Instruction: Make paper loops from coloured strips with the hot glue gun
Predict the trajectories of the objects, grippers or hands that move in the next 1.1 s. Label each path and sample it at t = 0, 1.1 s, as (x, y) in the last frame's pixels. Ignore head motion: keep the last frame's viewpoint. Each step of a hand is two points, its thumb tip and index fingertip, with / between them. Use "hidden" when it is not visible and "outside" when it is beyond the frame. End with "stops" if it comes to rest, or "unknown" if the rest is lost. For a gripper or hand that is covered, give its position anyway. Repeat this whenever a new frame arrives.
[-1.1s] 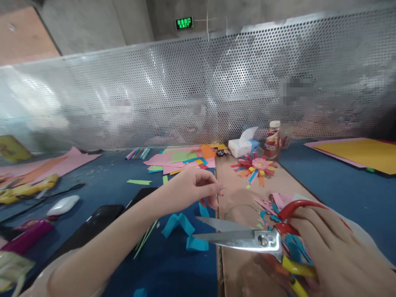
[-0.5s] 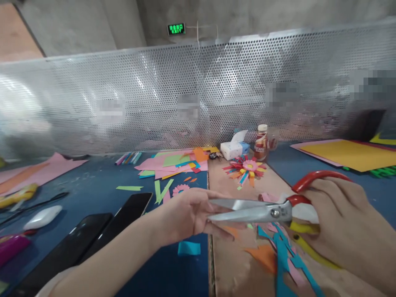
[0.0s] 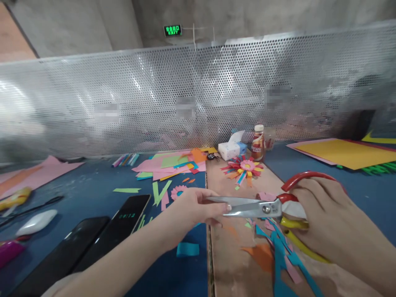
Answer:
scissors with red and yellow handles: (272, 210) (283, 184)
left hand: (232, 208)/(232, 207) (150, 270)/(174, 255)
right hand: (294, 208)/(286, 205) (276, 198)/(287, 191)

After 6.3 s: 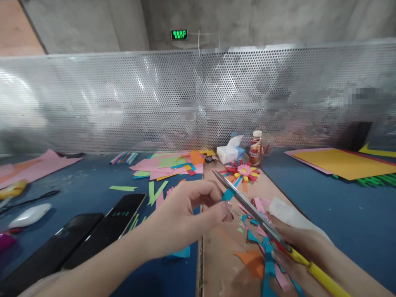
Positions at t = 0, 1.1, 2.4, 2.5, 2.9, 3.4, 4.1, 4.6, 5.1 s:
scissors with red and yellow handles: hidden hidden (254, 241) (254, 241) (254, 242) (257, 244) (256, 248) (256, 242) (274, 219)
short blue paper strip: (228, 196) (148, 268) stops
left hand: (227, 207)/(221, 219) (155, 257)/(152, 271) (235, 215)/(236, 222) (228, 209)/(225, 226) (223, 212)/(224, 224) (214, 231)/(210, 247) (215, 233)/(211, 249) (221, 217)/(223, 228) (205, 194)/(239, 226)

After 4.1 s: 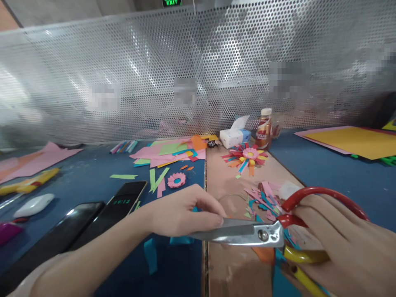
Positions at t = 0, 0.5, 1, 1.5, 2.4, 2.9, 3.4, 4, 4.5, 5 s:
scissors with red and yellow handles: (269, 236) (268, 229) (292, 205) (279, 219) (278, 221) stops
left hand: (222, 222)/(218, 239) (229, 205)/(231, 217) (208, 180)/(251, 215) (238, 209)/(246, 235) (242, 220)/(247, 238) (245, 223)/(246, 248) (242, 222)/(247, 255) (242, 222)/(245, 258) (245, 222)/(246, 272) (248, 225)/(250, 277)
right hand: (297, 242)/(292, 226) (301, 239)/(293, 230) (310, 225)/(318, 208) (311, 228)/(308, 210) (307, 228)/(306, 210) (309, 231)/(307, 211) (306, 233)/(304, 212) (307, 233)/(304, 211) unknown

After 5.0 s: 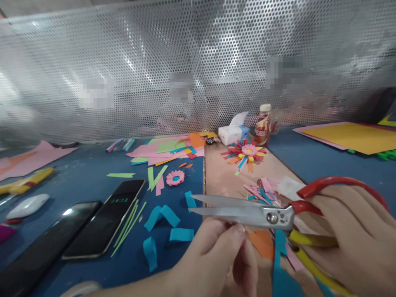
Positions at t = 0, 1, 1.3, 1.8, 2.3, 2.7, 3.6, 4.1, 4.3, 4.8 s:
scissors with red and yellow handles: (278, 218) (279, 220) (278, 218) (280, 206) (289, 169) (293, 151) (299, 160) (299, 164) (295, 165) (295, 165)
folded blue paper strip: (171, 216) (171, 216) (171, 216) (171, 216) (171, 216) (171, 216) (171, 216) (171, 216) (172, 208) (178, 207)
left hand: (248, 221)/(251, 273) (249, 227)/(257, 274) (245, 222)/(250, 265) (251, 226)/(264, 242) (283, 291)/outside (255, 222)/(267, 223) (242, 205)/(258, 211) (166, 216)/(175, 209) (165, 207)/(174, 202) (168, 205)/(182, 196)
right hand: (297, 224)/(302, 209) (294, 229)/(303, 219) (294, 230)/(300, 218) (312, 210)/(306, 208) unknown

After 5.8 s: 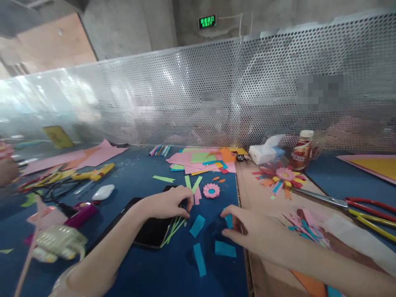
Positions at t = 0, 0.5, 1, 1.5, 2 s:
folded blue paper strip: (223, 226) (223, 235) stops
left hand: (190, 216)/(190, 212) (194, 201)/(198, 195) (199, 193)/(200, 187) (202, 194)/(199, 182) (203, 189)/(200, 188)
right hand: (226, 229)/(223, 218) (235, 220)/(228, 218) (237, 224)/(229, 224) (238, 227)/(229, 228) (237, 229)/(230, 232)

